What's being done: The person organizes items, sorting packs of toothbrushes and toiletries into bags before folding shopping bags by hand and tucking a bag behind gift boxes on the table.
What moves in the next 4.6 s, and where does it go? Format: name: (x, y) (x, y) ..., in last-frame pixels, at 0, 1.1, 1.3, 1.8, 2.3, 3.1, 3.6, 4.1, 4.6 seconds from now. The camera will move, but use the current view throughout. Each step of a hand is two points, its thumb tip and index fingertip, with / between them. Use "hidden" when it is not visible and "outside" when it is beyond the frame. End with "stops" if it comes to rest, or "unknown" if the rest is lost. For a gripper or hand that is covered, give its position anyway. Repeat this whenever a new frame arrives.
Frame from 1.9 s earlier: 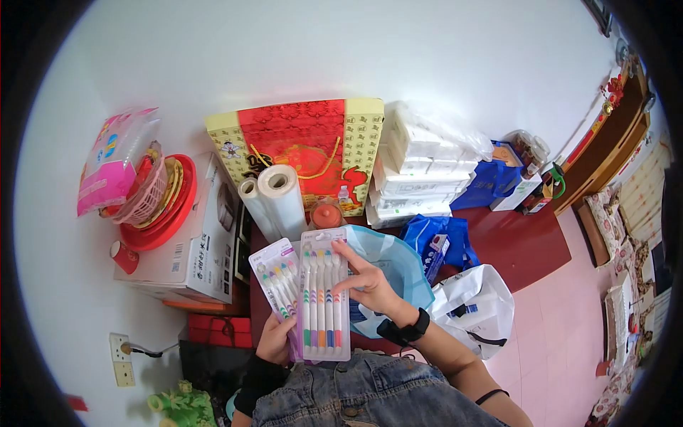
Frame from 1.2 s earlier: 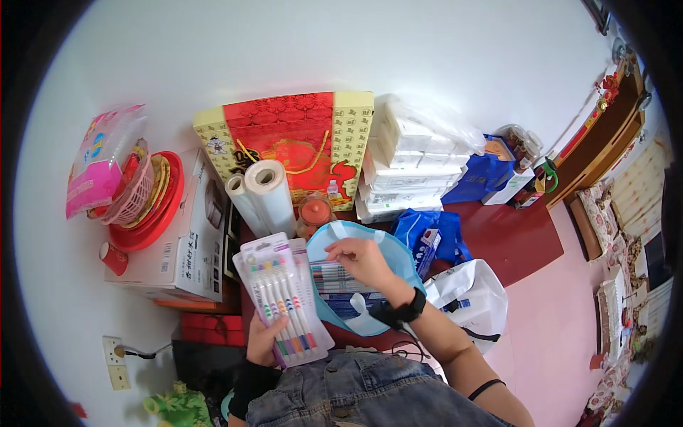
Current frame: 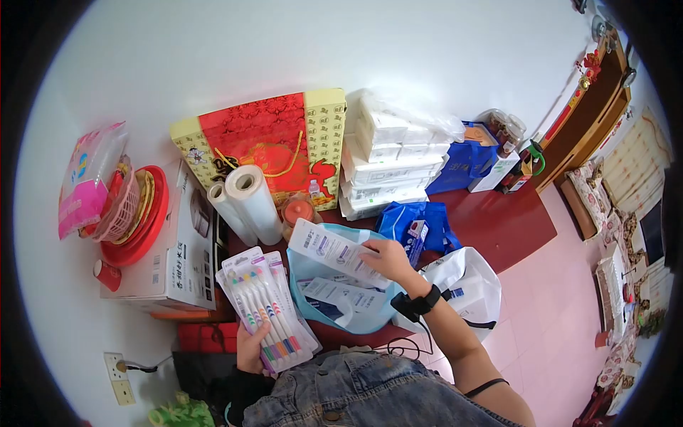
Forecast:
bunch of toothbrush packs: (267, 310) (262, 316) (259, 315) (250, 313) (259, 299) (257, 320) (259, 317) (260, 306) (259, 306)
five-toothbrush blister pack: (263, 310) hidden hidden (249, 312) (262, 290) hidden hidden hidden hidden
five-toothbrush blister pack: (337, 254) (264, 311) (262, 309) (275, 269) (290, 320) (262, 317) (262, 315) (261, 302) (262, 302)
five-toothbrush blister pack: (339, 298) (339, 298) hidden hidden hidden (335, 293) (346, 278) (303, 301) (282, 313)
left hand: (266, 323)/(261, 308) (266, 326)/(258, 309) (269, 324)/(256, 306) (247, 316)/(244, 306) (261, 321)/(261, 306) (264, 335)/(253, 315) (263, 332)/(252, 314) (260, 320)/(257, 307) (260, 317)/(266, 306)
right hand: (362, 261)/(364, 249) (353, 288)/(357, 285) (301, 302)/(310, 295) (308, 291)/(299, 267) (304, 299)/(280, 286) (366, 306)/(366, 292) (368, 273)/(365, 263) (358, 272)/(344, 267) (317, 271)/(298, 273)

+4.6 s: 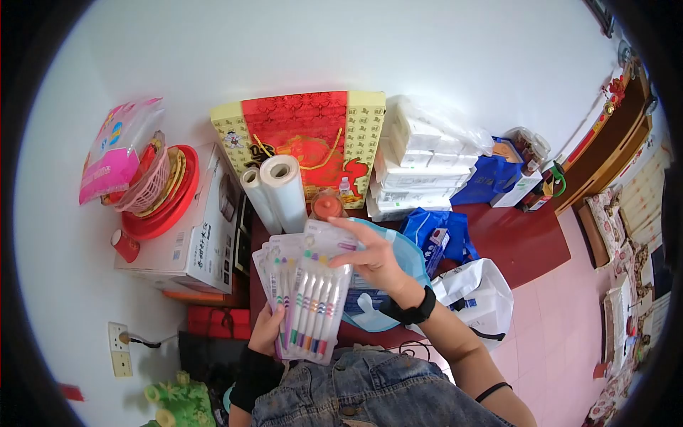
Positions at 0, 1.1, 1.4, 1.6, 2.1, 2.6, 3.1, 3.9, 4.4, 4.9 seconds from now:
bunch of toothbrush packs: (282, 292) (272, 309) (274, 300) (283, 299) (276, 303) (282, 303) (307, 307) (267, 314) (262, 317) (269, 314)
five-toothbrush blister pack: (318, 294) (269, 314) (276, 304) (283, 302) (278, 305) (278, 304) (300, 309) (254, 318) (249, 321) (257, 317)
five-toothbrush blister pack: hidden (346, 279) (354, 279) (361, 278) (381, 278) (384, 287) (362, 291) (294, 296) (290, 300) (298, 296)
light blue tote bag: (380, 278) (380, 278) (375, 285) (376, 288) (380, 287) (388, 292) stops
small yellow and white packet: hidden hidden hidden hidden hidden hidden hidden (329, 275) (333, 278) (369, 287)
left hand: (282, 303)/(288, 293) (266, 328)/(267, 313) (273, 321)/(271, 304) (278, 320)/(278, 302) (272, 324)/(272, 307) (275, 328)/(286, 306) (292, 332)/(309, 306) (247, 341)/(262, 323) (243, 344)/(256, 327) (251, 339)/(267, 323)
right hand: (348, 261)/(332, 260) (373, 279)/(377, 271) (381, 272)/(380, 264) (380, 270)/(380, 258) (395, 254)/(396, 250) (407, 239)/(402, 241) (363, 249)/(359, 247) (390, 276)/(391, 269) (329, 279)/(336, 277) (380, 269)/(372, 269)

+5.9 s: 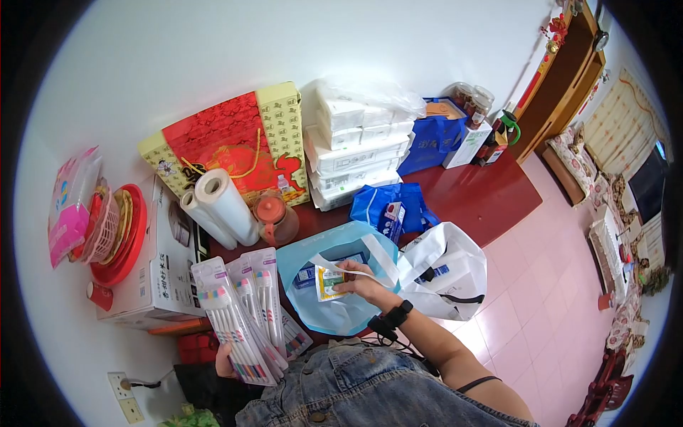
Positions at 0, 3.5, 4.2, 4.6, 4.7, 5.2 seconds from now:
bunch of toothbrush packs: (239, 318) (244, 315) (239, 319) (241, 318) (244, 316) (255, 309)
five-toothbrush blister pack: (231, 322) (236, 318) (230, 324) (231, 323) (234, 321) (245, 313)
five-toothbrush blister pack: (265, 297) (270, 295) (264, 295) (265, 297) (268, 296) (280, 290)
small yellow and white packet: (330, 282) (432, 224) (427, 200) stops
dark blue toothpaste box: (326, 272) (326, 272) (336, 270) (342, 274) (345, 275) (359, 284)
left hand: (228, 345)/(243, 322) (230, 340)/(245, 324) (228, 347)/(244, 326) (228, 345)/(240, 327) (230, 343)/(241, 324) (239, 335)/(256, 315)
right hand: (333, 289)/(335, 273) (440, 228)/(437, 224) (358, 262)/(357, 251) (355, 277)/(348, 273) (362, 280)/(357, 277) (365, 264)/(378, 270)

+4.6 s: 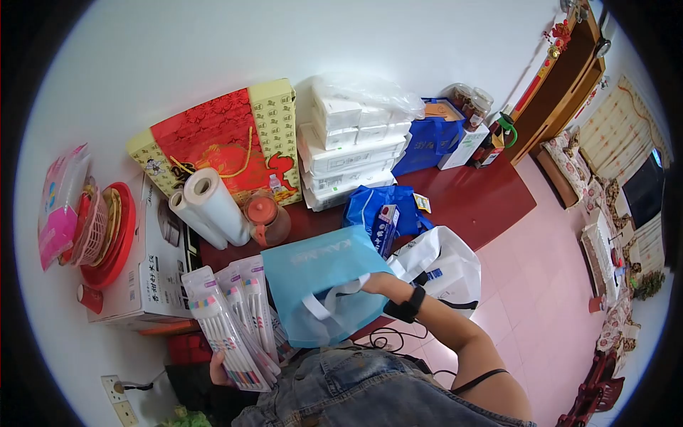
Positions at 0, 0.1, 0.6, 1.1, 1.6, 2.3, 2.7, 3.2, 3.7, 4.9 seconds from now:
bunch of toothbrush packs: (233, 325) (235, 322) (246, 316) (236, 320) (234, 322) (224, 315) (221, 316) (253, 288) (296, 274) (308, 274)
five-toothbrush blister pack: (222, 330) (225, 328) (236, 321) (227, 324) (224, 328) (214, 320) (209, 320) (255, 293) (299, 272) (309, 279)
five-toothbrush blister pack: (256, 303) (259, 301) (272, 297) (264, 298) (259, 301) (246, 293) (244, 292) hidden hidden hidden
light blue tote bag: (326, 288) (336, 287) (338, 278) (335, 279) (335, 279) (324, 282) (311, 272) (326, 261) (326, 261) (298, 271)
dark blue toothpaste box: (331, 281) (333, 282) (347, 293) (438, 210) (379, 212) stops
left hand: (219, 353)/(231, 333) (221, 350)/(233, 330) (231, 344)/(248, 322) (222, 346)/(234, 327) (220, 350)/(231, 331) (207, 343)/(224, 324) (206, 343)/(223, 321) (253, 321)/(247, 294) (298, 309)/(281, 270) (270, 306)/(247, 271)
right hand: (348, 283)/(342, 278) (356, 287)/(351, 283) (360, 271)/(372, 277) (487, 196)/(476, 202) (397, 264)/(405, 233) (386, 254)/(382, 259) (374, 283)/(383, 288) (287, 303)/(283, 272) (307, 297)/(298, 264) (335, 289)/(329, 259)

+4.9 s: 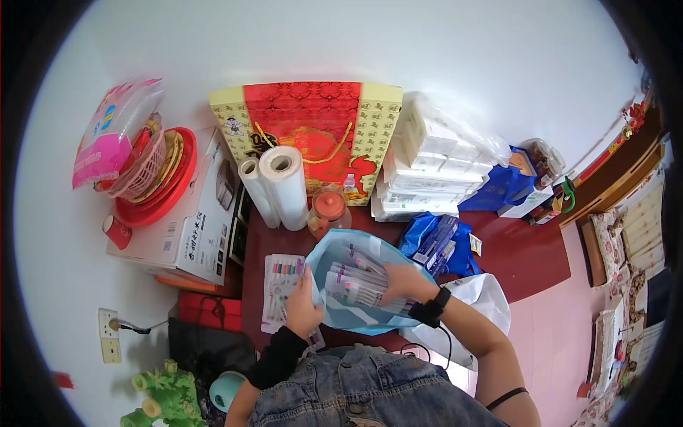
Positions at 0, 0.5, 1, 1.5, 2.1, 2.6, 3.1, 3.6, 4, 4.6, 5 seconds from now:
five-toothbrush blister pack: (284, 302) (284, 302) (284, 302) (284, 302) (284, 302) (284, 302) (284, 302) (283, 302) (283, 303) (295, 308) (331, 289)
five-toothbrush blister pack: hidden hidden hidden hidden hidden hidden hidden hidden (265, 281) (263, 273) (279, 285)
light blue tote bag: (363, 282) (357, 285) (361, 286) (364, 290) (364, 293) (363, 296) (362, 290) (355, 291) (356, 294) (375, 335) (375, 335)
left hand: (316, 304)/(305, 264) (306, 308)/(296, 269) (310, 316)/(303, 267) (316, 320)/(305, 271) (315, 314)/(296, 269) (315, 316)/(298, 272) (292, 318)/(262, 295) (290, 317)/(265, 304) (282, 308)/(271, 297) (295, 310)/(280, 289) (286, 300)/(284, 289)
right hand: (384, 306)/(385, 275) (377, 303)/(380, 280) (371, 302)/(376, 262) (377, 310)/(372, 278) (402, 319)/(399, 304) (382, 314)/(389, 306) (373, 330)/(372, 318) (374, 331)/(375, 322) (371, 331)/(373, 322) (324, 315)/(332, 299) (349, 306)/(349, 289)

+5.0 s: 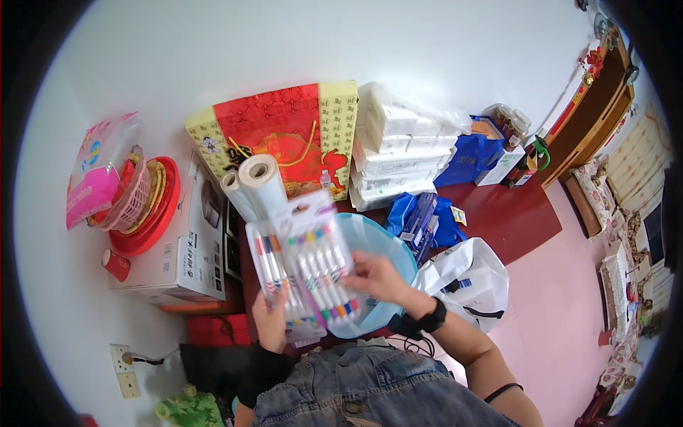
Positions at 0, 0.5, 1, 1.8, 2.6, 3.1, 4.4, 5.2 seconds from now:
five-toothbrush blister pack: (320, 262) (343, 282) (340, 292) (344, 297) hidden hidden hidden hidden
five-toothbrush blister pack: (275, 278) (254, 283) (258, 284) (258, 286) (324, 284) (381, 266) (354, 267) (356, 259)
light blue tote bag: (370, 273) (370, 273) (370, 273) (355, 289) (361, 280) (354, 279) (355, 278) (357, 272)
left hand: (284, 290)/(280, 282) (253, 295)/(255, 289) (254, 295)/(256, 288) (255, 296)/(256, 289) (311, 305)/(300, 298) (324, 317)/(309, 292) (329, 332)/(326, 314) (310, 312)/(299, 294)
right hand: (343, 282)/(340, 268) (366, 291)/(366, 281) (349, 299)/(349, 297) (397, 320)/(392, 313) (367, 288)/(362, 263) (406, 266)/(407, 253) (385, 275)/(386, 276) (381, 261)/(383, 258)

